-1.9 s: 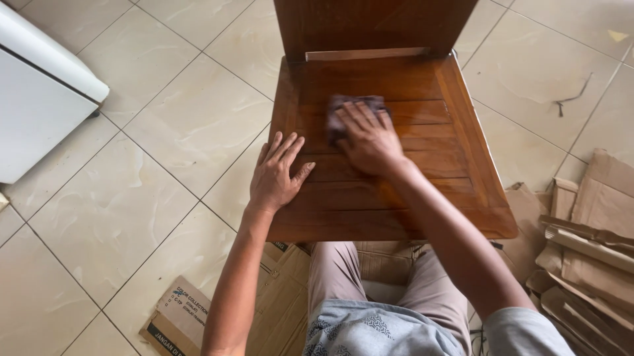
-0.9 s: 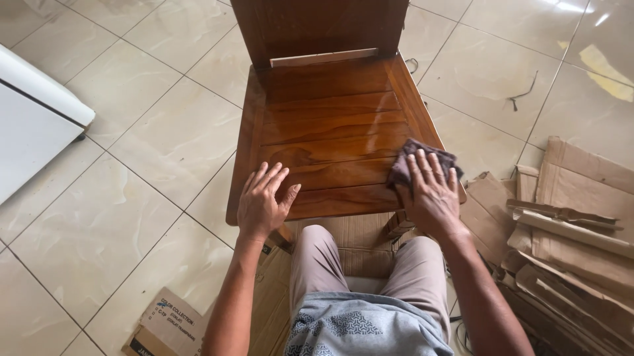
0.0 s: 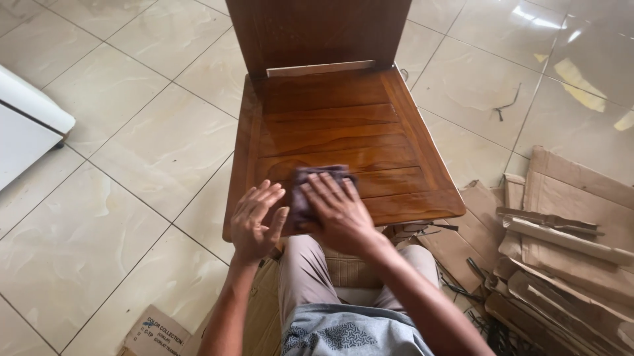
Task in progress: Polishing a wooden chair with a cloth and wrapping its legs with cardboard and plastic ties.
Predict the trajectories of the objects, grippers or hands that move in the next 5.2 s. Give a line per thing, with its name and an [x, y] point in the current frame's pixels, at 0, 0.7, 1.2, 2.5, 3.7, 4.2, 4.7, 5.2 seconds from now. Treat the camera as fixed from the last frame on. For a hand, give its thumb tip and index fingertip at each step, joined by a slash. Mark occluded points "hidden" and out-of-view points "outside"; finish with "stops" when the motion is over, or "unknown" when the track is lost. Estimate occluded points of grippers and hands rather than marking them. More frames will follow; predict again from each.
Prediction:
dark purple cloth: [319, 193] [413, 191] [419, 186] [424, 190] [442, 192] [398, 257] [416, 318] [370, 331]
left hand: [289, 208]/[284, 192] [308, 237]/[300, 196] [307, 232]/[300, 193] [300, 225]/[296, 197] [323, 255]/[332, 223] [328, 258]/[337, 244] [363, 263]/[370, 251] [369, 263]/[380, 252]
right hand: [305, 228]/[305, 185] [396, 218]/[407, 189] [407, 212]/[413, 181] [409, 215]/[414, 195] [410, 196]/[415, 183] [393, 269]/[402, 272] [417, 340]/[425, 342] [402, 293]/[403, 281]

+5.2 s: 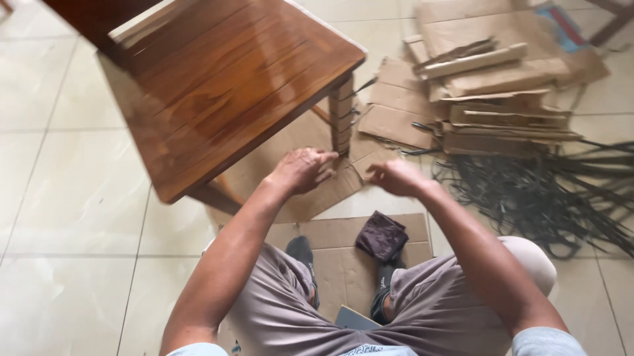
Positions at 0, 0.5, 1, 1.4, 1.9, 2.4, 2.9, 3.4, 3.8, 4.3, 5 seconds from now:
glossy wooden chair: [223, 79] [223, 79] [216, 68] [208, 59] [205, 58] [212, 64] [225, 85] stops
left hand: [329, 170]/[335, 157] [182, 155]/[153, 136] [163, 158]/[140, 162] [164, 147]/[138, 155] [150, 156]/[151, 162] [189, 169]/[185, 175] [300, 211]/[280, 205] [395, 213]/[399, 193] [401, 190]/[404, 178] [389, 197]/[389, 190] [384, 197]/[383, 191]
right hand: [373, 183]/[369, 174] [298, 104]/[307, 102] [279, 113]/[323, 99] [275, 94]/[318, 76] [235, 124]/[269, 78] [270, 110]/[289, 69] [316, 147]/[317, 109] [439, 191]/[442, 175] [493, 191]/[499, 184] [470, 167]/[477, 157] [470, 166]/[477, 133]

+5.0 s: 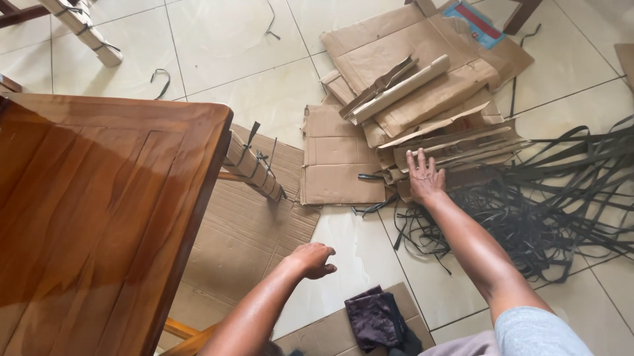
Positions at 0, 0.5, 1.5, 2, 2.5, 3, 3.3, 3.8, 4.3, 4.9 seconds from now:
bundle of cardboard strips: [456, 153] [462, 156] [399, 186] [379, 202] [383, 195] stops
folded cardboard strip with print: hidden hidden [379, 192] [393, 176] [413, 189] [361, 237] [357, 260] [308, 291] [305, 290] [337, 274]
left hand: [332, 267]/[332, 255] [328, 269]/[328, 258] [329, 271]/[328, 256] [346, 269]/[345, 250] [424, 267]/[426, 248] [384, 279]/[371, 260] [357, 300]/[355, 280] [308, 324]/[311, 307] [303, 327]/[299, 311] [329, 299]/[320, 270]
right hand: [416, 190]/[411, 153] [408, 161]/[420, 153] [364, 228]/[351, 221] [381, 221]/[384, 213] [417, 310]/[419, 277] [412, 303]/[410, 289] [438, 279]/[443, 257] [419, 253]/[423, 246] [365, 237]/[372, 237] [394, 232]/[405, 227]

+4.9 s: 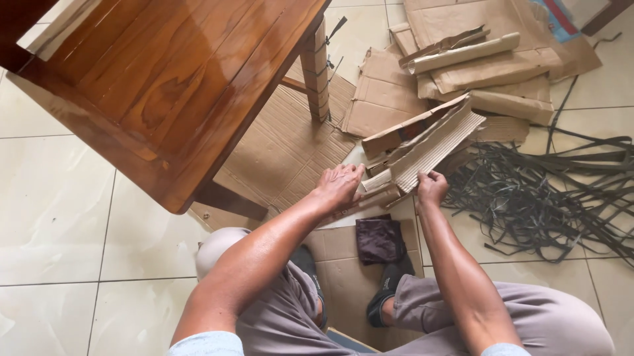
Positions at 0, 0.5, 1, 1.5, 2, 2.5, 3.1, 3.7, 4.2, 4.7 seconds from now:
folded cardboard strip with print: [357, 203] [347, 217] stops
plain folded cardboard strip: [428, 141] [418, 115] [411, 136] [289, 119] [246, 173] [224, 211] [211, 216] [208, 205] stops
flat corrugated cardboard strip: [439, 150] [433, 112] [359, 145] stops
left hand: [359, 195]/[357, 171] [372, 166]/[367, 149] [362, 157]/[357, 142] [287, 108]/[284, 105] [258, 180]/[248, 158] [249, 203]/[228, 188] [237, 236]/[224, 233] [324, 213]/[318, 192] [372, 216]/[369, 205] [380, 220]/[378, 210]
right hand: [422, 171]/[431, 171] [413, 159]/[418, 157] [408, 172]/[414, 169] [324, 186]/[310, 180] [275, 172]/[266, 165] [241, 190]/[237, 184] [228, 202]/[231, 182] [328, 183]/[330, 176] [426, 205]/[433, 201] [442, 193]/[454, 178]

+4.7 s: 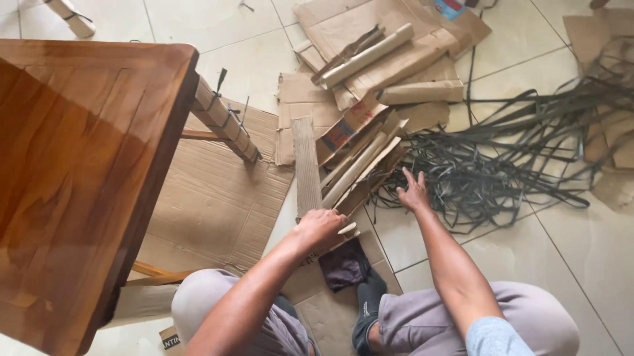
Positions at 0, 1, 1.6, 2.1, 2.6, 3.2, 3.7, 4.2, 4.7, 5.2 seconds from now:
black plastic tie: hidden [372, 216] [389, 211] [340, 185] [289, 168] [298, 183] [312, 154] [349, 151] [318, 175] [268, 174]
left hand: [342, 238]/[338, 228] [337, 228]/[332, 220] [340, 227]/[335, 219] [336, 200]/[341, 170] [274, 182]/[277, 186] [281, 189]/[285, 186] [289, 166]/[290, 165] [305, 166]/[307, 165] [315, 176]/[314, 175] [242, 187]/[243, 186]
right hand: [398, 187]/[405, 169] [377, 232]/[371, 223] [389, 208]/[394, 206] [335, 190]/[338, 181] [303, 163]/[307, 160] [323, 191]/[316, 180] [343, 134]/[341, 140] [390, 137]/[395, 141] [330, 198]/[316, 161] [288, 168]/[294, 168]

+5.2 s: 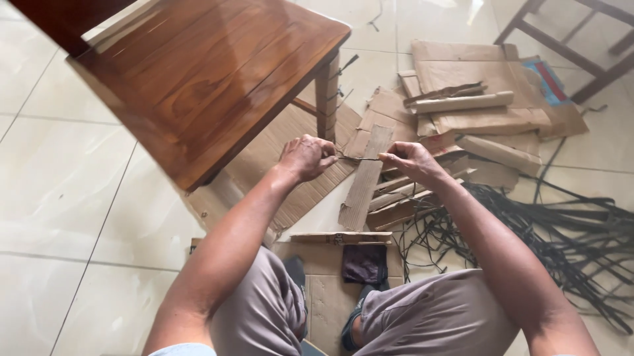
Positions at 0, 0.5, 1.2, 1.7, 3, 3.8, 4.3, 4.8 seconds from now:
plain folded cardboard strip: [226, 196] [226, 196] [231, 209] [226, 209] [225, 209] [230, 208] [229, 212] [223, 211]
black plastic tie: [359, 158] [326, 151] [240, 193] [235, 188] [224, 190] [202, 181] [225, 196] [226, 194]
left hand: [333, 159]/[332, 160] [267, 220]/[268, 216] [239, 195]/[224, 186] [241, 184]/[228, 179] [217, 178]/[220, 180] [193, 186]/[195, 187] [221, 200]/[225, 201] [217, 195]/[220, 197]
right hand: [378, 160]/[381, 163] [333, 157]/[330, 153] [241, 198]/[254, 187] [238, 194]/[250, 182] [218, 209]/[231, 188] [225, 206]/[236, 184] [227, 203]/[238, 185] [229, 198]/[242, 185]

